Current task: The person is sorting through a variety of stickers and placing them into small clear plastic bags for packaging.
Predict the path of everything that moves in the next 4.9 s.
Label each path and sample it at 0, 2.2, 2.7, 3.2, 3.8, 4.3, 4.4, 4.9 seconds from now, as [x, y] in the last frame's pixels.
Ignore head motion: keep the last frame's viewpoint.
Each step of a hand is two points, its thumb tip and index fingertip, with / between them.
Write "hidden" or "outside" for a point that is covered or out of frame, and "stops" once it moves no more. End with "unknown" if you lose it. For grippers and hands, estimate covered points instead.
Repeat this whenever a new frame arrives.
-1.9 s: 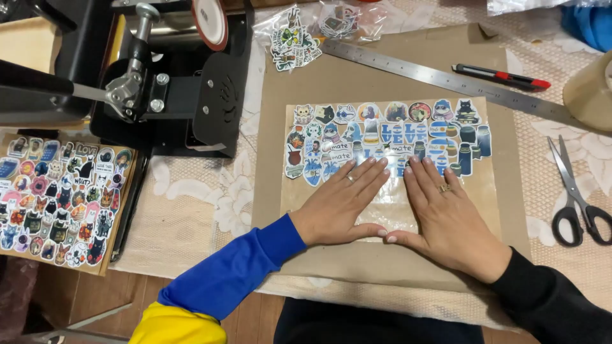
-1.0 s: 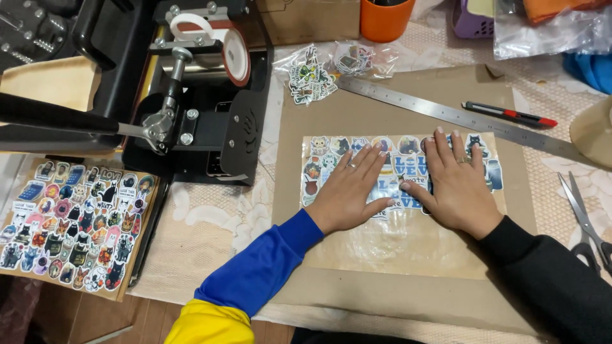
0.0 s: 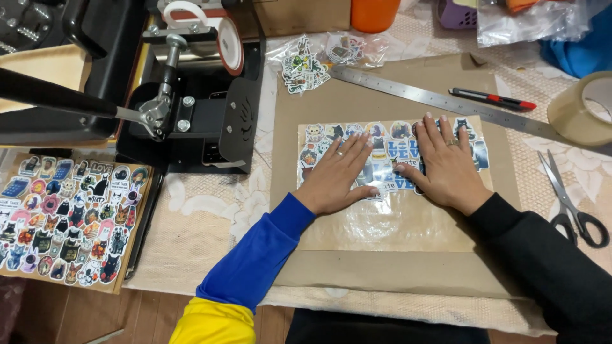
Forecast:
large clear plastic bag: hidden outside outside outside [414, 154] [400, 207] [390, 189] [413, 189]
packet of colorful basketball stickers: hidden hidden hidden hidden [411, 196] [365, 180] [359, 177] [359, 184]
left hand: [380, 191]/[373, 147] [347, 155]/[358, 146] [345, 152]/[357, 148] [348, 155]/[358, 145] [379, 202]/[373, 165] [358, 207]/[366, 189] [373, 212]/[372, 203] [384, 220]/[377, 216]
right hand: [395, 164]/[418, 127] outside unknown

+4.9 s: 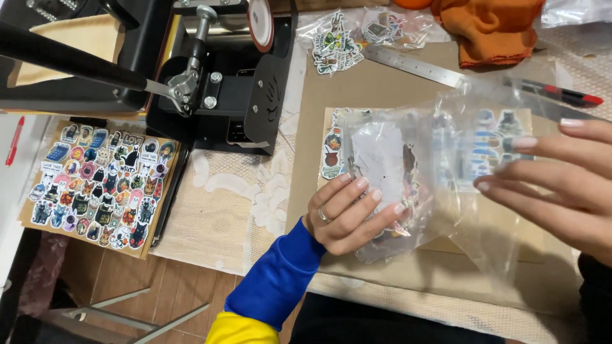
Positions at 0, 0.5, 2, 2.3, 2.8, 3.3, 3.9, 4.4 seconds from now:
large clear plastic bag: [440, 182] [457, 190] [475, 193] [473, 188] [463, 179] [466, 201] [471, 184] [478, 192]
packet of Santa Cruz and Adidas logo stickers: hidden [425, 228] [427, 173] [438, 166] [460, 174] hidden hidden hidden
packet of colorful basketball stickers: [381, 172] [374, 166] [385, 200] [385, 195] [380, 188] [393, 190] [414, 172] [401, 193]
left hand: [404, 212]/[396, 208] [388, 199]/[380, 182] [389, 187]/[391, 165] [385, 186]/[387, 161] [373, 174]/[373, 150] [387, 183]/[387, 158] [379, 170]/[386, 160] [371, 164]/[397, 162]
right hand: [522, 194]/[483, 181] [577, 168]/[571, 165] [455, 194]/[450, 141] [466, 166]/[467, 142] [491, 174]/[494, 133] [422, 207]/[419, 174] [451, 154]/[463, 129] [439, 196]/[413, 160]

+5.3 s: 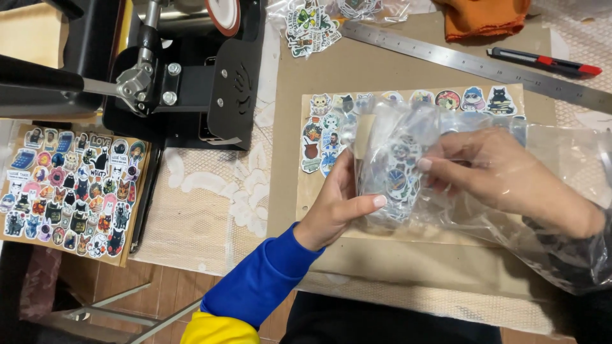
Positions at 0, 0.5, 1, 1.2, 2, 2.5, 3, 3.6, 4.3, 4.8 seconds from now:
large clear plastic bag: [464, 177] [464, 165] [459, 181] [461, 187] [454, 169] [449, 153] outside [379, 137] stops
packet of colorful basketball stickers: [387, 167] [378, 161] [371, 162] [372, 161] [362, 162] [360, 161] [446, 38] hidden hidden hidden
packet of round space stickers: [406, 172] [413, 166] [418, 167] [420, 167] [428, 169] [411, 162] hidden hidden hidden hidden
left hand: [382, 198]/[377, 143] [382, 200]/[372, 139] [359, 174]/[373, 151] [357, 170]/[377, 155] [371, 175]/[359, 137] [366, 171]/[363, 142] [361, 179]/[297, 108] [368, 161]/[343, 124] [360, 154]/[344, 124] [359, 153]/[345, 126]
right hand: [421, 164]/[425, 184] [452, 141]/[440, 134] [437, 167]/[414, 159] [419, 196]/[396, 177] [496, 183]/[475, 154] [593, 151]/[559, 149] outside outside outside outside

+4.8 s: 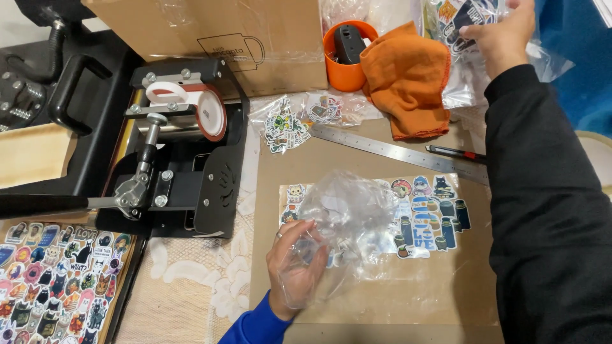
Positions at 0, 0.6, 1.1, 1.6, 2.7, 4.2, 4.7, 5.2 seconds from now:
large clear plastic bag: [339, 229] [339, 229] [347, 230] [345, 227] [433, 244] [443, 245] [434, 235] [431, 241]
packet of Santa Cruz and Adidas logo stickers: hidden hidden hidden hidden hidden hidden [406, 246] [395, 258]
packet of colorful basketball stickers: hidden hidden hidden hidden hidden [383, 236] [361, 241] [349, 252]
packet of round space stickers: hidden hidden hidden hidden hidden [427, 230] [440, 241] [439, 248]
clear bag of large assorted stickers: [464, 24] [475, 186] outside hidden hidden hidden hidden hidden
left hand: [325, 246]/[312, 223] [327, 244]/[313, 225] [328, 245]/[307, 220] [347, 313]/[320, 260] [506, 184]/[527, 170] [372, 254]/[376, 230] [349, 251]/[352, 229] [356, 275]/[364, 239]
right hand: [463, 30]/[503, 2] [519, 195]/[517, 196] outside unknown

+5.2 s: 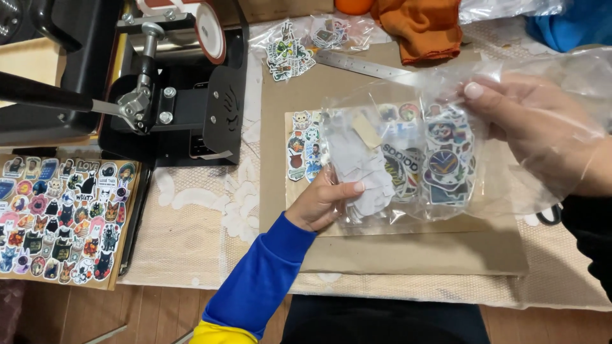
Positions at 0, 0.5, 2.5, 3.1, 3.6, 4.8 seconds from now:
large clear plastic bag: [440, 148] [406, 140] [382, 124] [404, 135] [407, 142] [416, 147]
packet of Santa Cruz and Adidas logo stickers: [402, 170] [359, 150] [356, 143] [381, 150] [387, 147] [402, 164]
packet of colorful basketball stickers: [356, 167] [314, 146] [308, 149] [330, 155] [332, 156] [336, 154]
packet of round space stickers: [447, 153] [545, 141] hidden hidden hidden hidden
left hand: [363, 186]/[371, 157] [327, 161]/[326, 131] [323, 161]/[316, 131] [342, 170]/[343, 144] stops
right hand: [468, 89]/[451, 117] outside/[601, 90] unknown

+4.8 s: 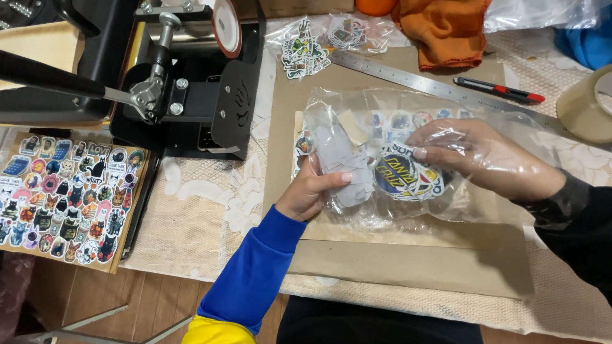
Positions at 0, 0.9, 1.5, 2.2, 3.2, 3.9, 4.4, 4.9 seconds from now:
large clear plastic bag: [426, 158] [364, 110] [390, 115] [438, 156] [361, 87] [519, 141] hidden hidden
packet of Santa Cruz and Adidas logo stickers: [409, 174] [559, 180] [450, 210] [438, 204] hidden hidden hidden hidden
packet of colorful basketball stickers: [342, 158] [290, 129] [302, 138] [341, 161] [459, 208] [436, 202] stops
left hand: [349, 177]/[352, 148] [305, 149]/[298, 117] [319, 158]/[314, 125] [354, 184]/[362, 154] [309, 145]/[299, 120] [357, 184]/[361, 158] [349, 167]/[353, 155] [353, 166]/[359, 158]
right hand: [418, 151]/[404, 149] [593, 185]/[580, 167] [470, 212]/[449, 186] [418, 179]/[386, 144] [474, 241]/[455, 221] [605, 161]/outside unknown

